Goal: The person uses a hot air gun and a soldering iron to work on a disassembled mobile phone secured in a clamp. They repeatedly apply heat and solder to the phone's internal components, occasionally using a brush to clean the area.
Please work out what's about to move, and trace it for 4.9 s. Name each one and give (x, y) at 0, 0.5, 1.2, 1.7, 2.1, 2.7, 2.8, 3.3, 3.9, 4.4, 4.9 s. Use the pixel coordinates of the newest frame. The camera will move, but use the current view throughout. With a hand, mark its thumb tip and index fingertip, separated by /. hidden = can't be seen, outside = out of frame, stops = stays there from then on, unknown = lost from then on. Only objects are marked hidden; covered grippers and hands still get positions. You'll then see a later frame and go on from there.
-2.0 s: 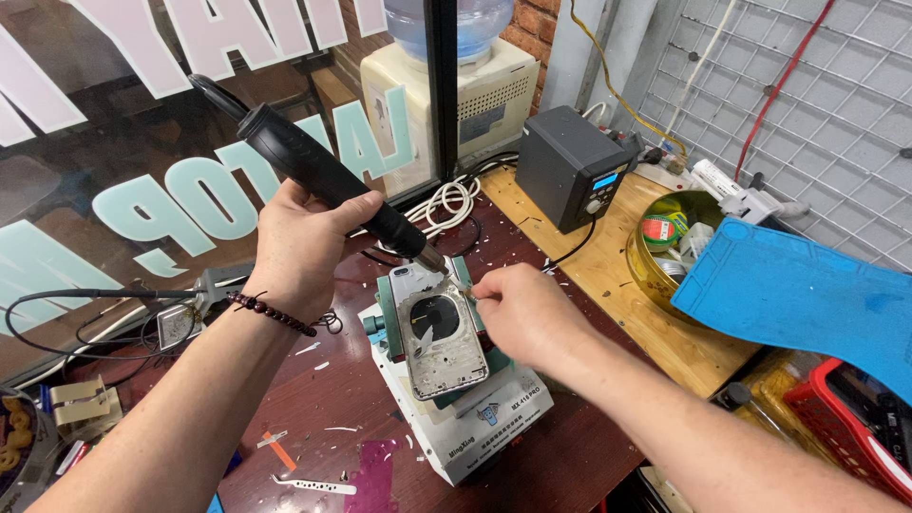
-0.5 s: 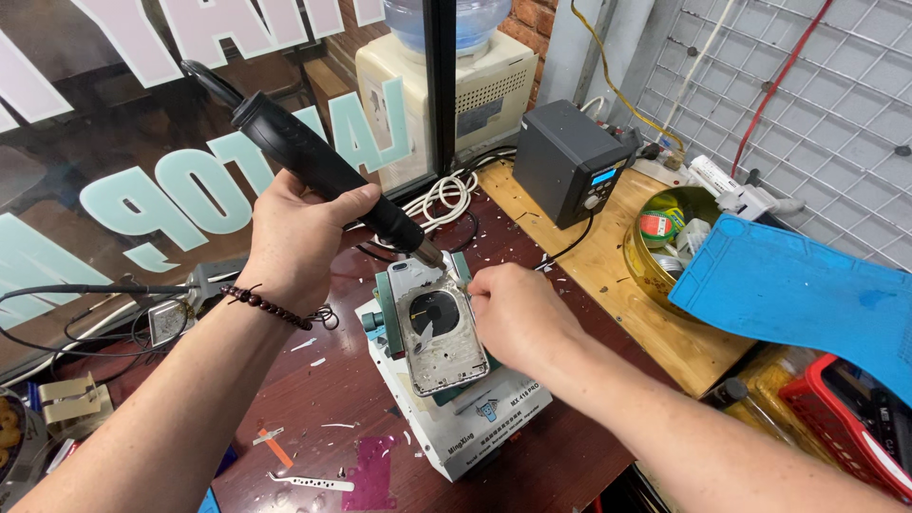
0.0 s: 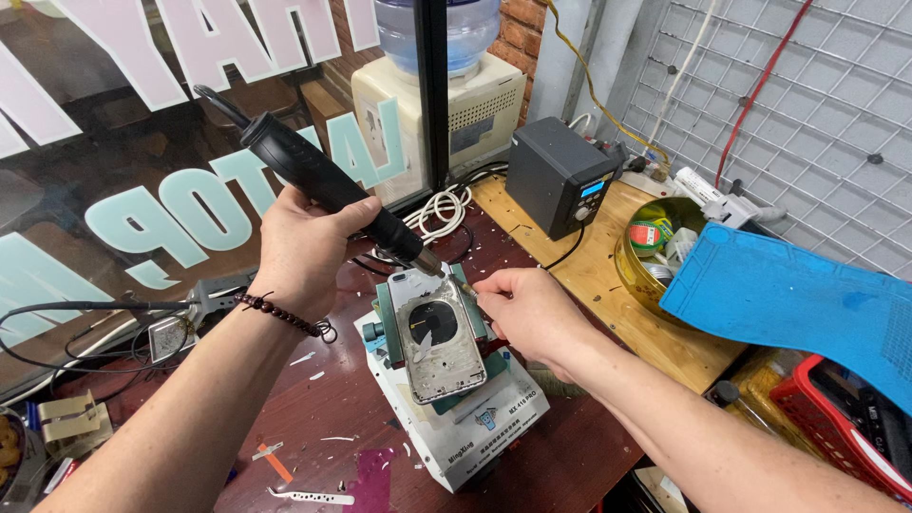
black hot air gun: (339, 194) (335, 194) (332, 195) (332, 194) (322, 193) (321, 196) (325, 190) (333, 204) (335, 204) (329, 198) (331, 195)
left hand: (371, 203)/(352, 196) (371, 199)/(350, 189) (367, 199)/(345, 188) (368, 197)/(348, 185) (353, 200)/(335, 188) (356, 207)/(339, 199) (363, 191)/(345, 178) (366, 206)/(346, 200) (368, 205)/(346, 194) stops
right hand: (478, 300)/(469, 305) (485, 305)/(479, 299) (480, 299)/(476, 296) (479, 297)/(479, 292) (487, 308)/(488, 311) (493, 293)/(501, 295) (490, 286)/(498, 290) (488, 286)/(495, 291) (482, 279)/(491, 280) (487, 284)/(493, 288) (493, 292)/(501, 297)

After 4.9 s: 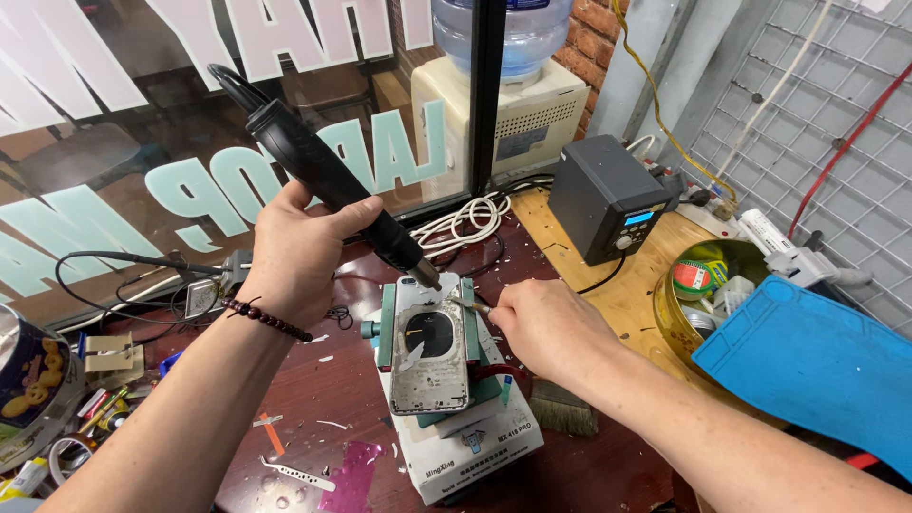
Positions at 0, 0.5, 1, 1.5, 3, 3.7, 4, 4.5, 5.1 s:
black hot air gun: (342, 194) (338, 198) (343, 194) (337, 193) (347, 191) (326, 203) (332, 209) (337, 200) (340, 202)
left hand: (373, 203)/(358, 187) (370, 207)/(354, 196) (375, 204)/(359, 189) (368, 208)/(352, 197) (378, 196)/(362, 182) (352, 211)/(338, 200) (361, 213)/(346, 209) (366, 207)/(352, 197) (368, 212)/(354, 206)

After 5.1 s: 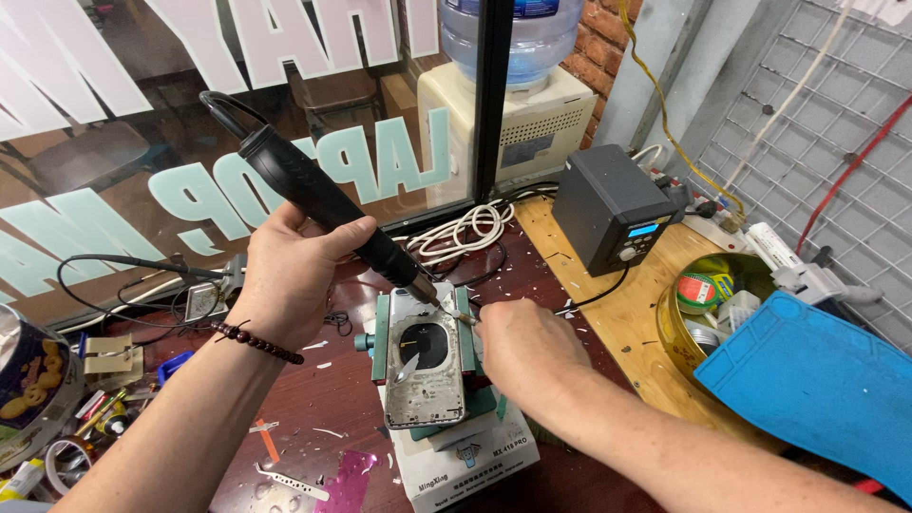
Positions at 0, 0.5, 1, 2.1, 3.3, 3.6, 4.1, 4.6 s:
black hot air gun: (338, 214) (332, 210) (338, 207) (343, 202) stops
left hand: (366, 224)/(352, 217) (360, 222)/(347, 207) (369, 219)/(354, 204) (373, 211)/(357, 200) (373, 208)/(354, 193) (372, 214)/(356, 200) (369, 204)/(355, 189) (366, 211)/(350, 198)
right hand: (484, 331)/(497, 345) (487, 321)/(500, 331) (490, 327)/(502, 343) (490, 314)/(501, 323) (477, 316)/(497, 329) (481, 319)/(495, 329) (483, 320)/(499, 337) (489, 327)/(485, 327)

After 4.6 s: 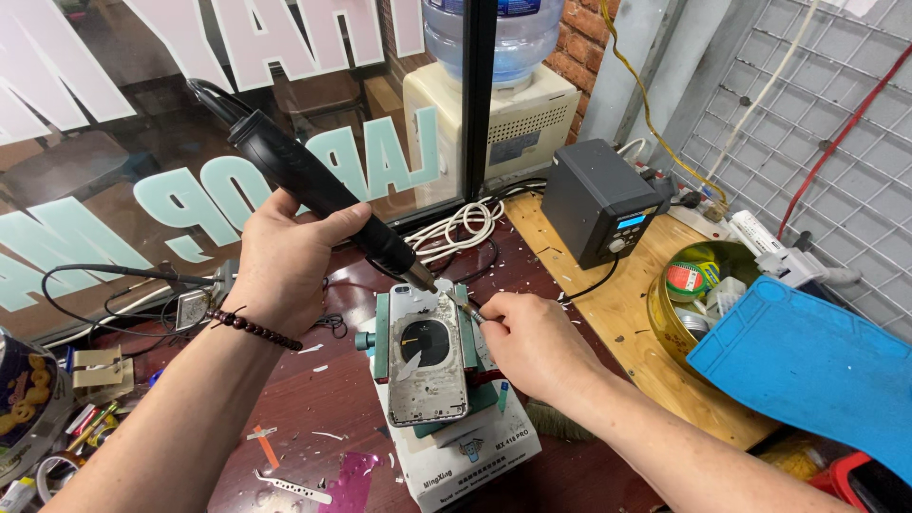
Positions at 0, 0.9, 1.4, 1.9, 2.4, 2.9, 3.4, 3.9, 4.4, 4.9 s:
black hot air gun: (331, 200) (345, 194) (335, 194) (338, 195) (333, 197) (337, 193) (337, 193) (333, 200) (326, 208) (307, 214)
thin metal blade tool: (475, 313) (465, 313) (469, 310) (476, 307) (473, 296) (475, 291) (473, 290) (473, 289) (473, 308) (474, 305)
left hand: (361, 209)/(345, 197) (373, 203)/(356, 188) (364, 204)/(350, 190) (363, 208)/(349, 195) (363, 207)/(346, 193) (369, 202)/(352, 189) (368, 205)/(351, 190) (368, 211)/(348, 199) (356, 219)/(340, 211) (344, 227)/(322, 215)
right hand: (487, 321)/(483, 321) (473, 323)/(473, 327) (479, 318)/(480, 324) (488, 319)/(490, 320) (492, 302)/(493, 303) (493, 297)/(491, 297) (489, 298)/(490, 300) (489, 292)/(482, 290) (484, 311)/(491, 308) (493, 313)/(492, 308)

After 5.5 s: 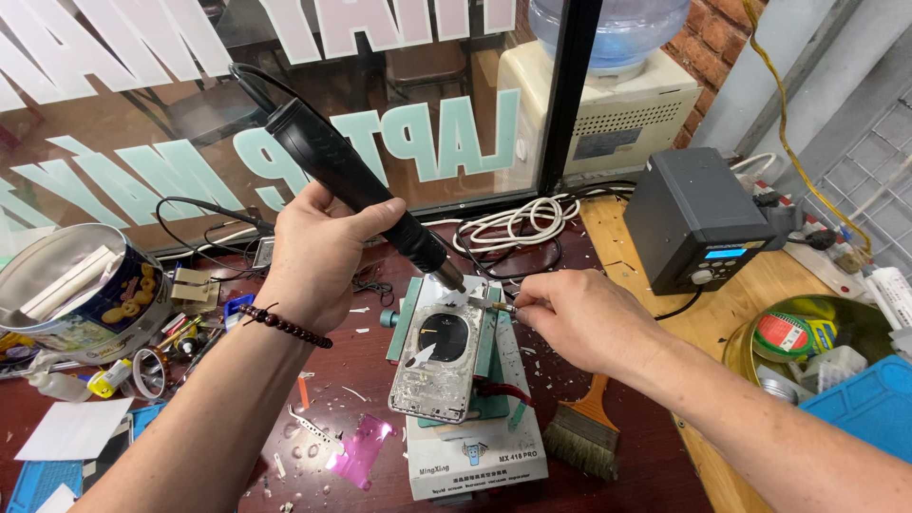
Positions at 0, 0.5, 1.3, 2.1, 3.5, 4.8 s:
black hot air gun: (362, 195) (365, 195) (359, 200) (351, 204) (292, 220) (354, 201)
thin metal blade tool: (506, 306) (501, 303) (498, 297) (500, 300) (508, 322) (517, 290)
left hand: (395, 206)/(376, 191) (395, 208)/(377, 196) (392, 211)/(374, 201) (385, 214)/(367, 202) (314, 218)/(304, 213) (388, 211)/(368, 198)
right hand: (521, 314)/(519, 306) (518, 306)/(521, 306) (508, 303)/(518, 300) (516, 306)/(536, 312) (527, 335)/(535, 330) (531, 297)/(534, 302)

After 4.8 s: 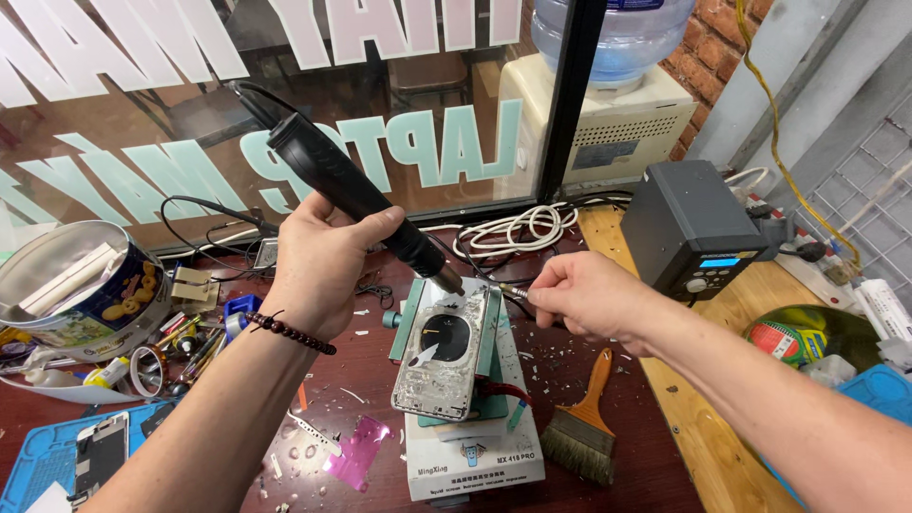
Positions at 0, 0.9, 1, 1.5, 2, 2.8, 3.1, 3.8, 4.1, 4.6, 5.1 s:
black hot air gun: (363, 202) (353, 215) (354, 214) (356, 214) (351, 209) (361, 210) (320, 199) (351, 205) (357, 206) (355, 198) (354, 205)
thin metal blade tool: (519, 294) (496, 324) (499, 319) (501, 321) (501, 326) (494, 320) (514, 303) (496, 319) (497, 316) (500, 315) (491, 320)
left hand: (396, 213)/(377, 199) (382, 226)/(366, 212) (382, 224)/(368, 211) (385, 224)/(369, 212) (380, 218)/(364, 207) (388, 219)/(374, 204) (347, 204)/(331, 194) (381, 213)/(364, 203) (386, 215)/(368, 204) (386, 208)/(368, 196) (383, 218)/(366, 206)
right hand: (532, 300)/(535, 305) (509, 326)/(513, 327) (511, 324)/(518, 332) (518, 328)/(521, 335) (515, 330)/(521, 331) (504, 329)/(512, 337) (528, 314)/(531, 323) (509, 326)/(518, 331) (514, 326)/(522, 335) (515, 326)/(530, 327) (504, 332)/(514, 341)

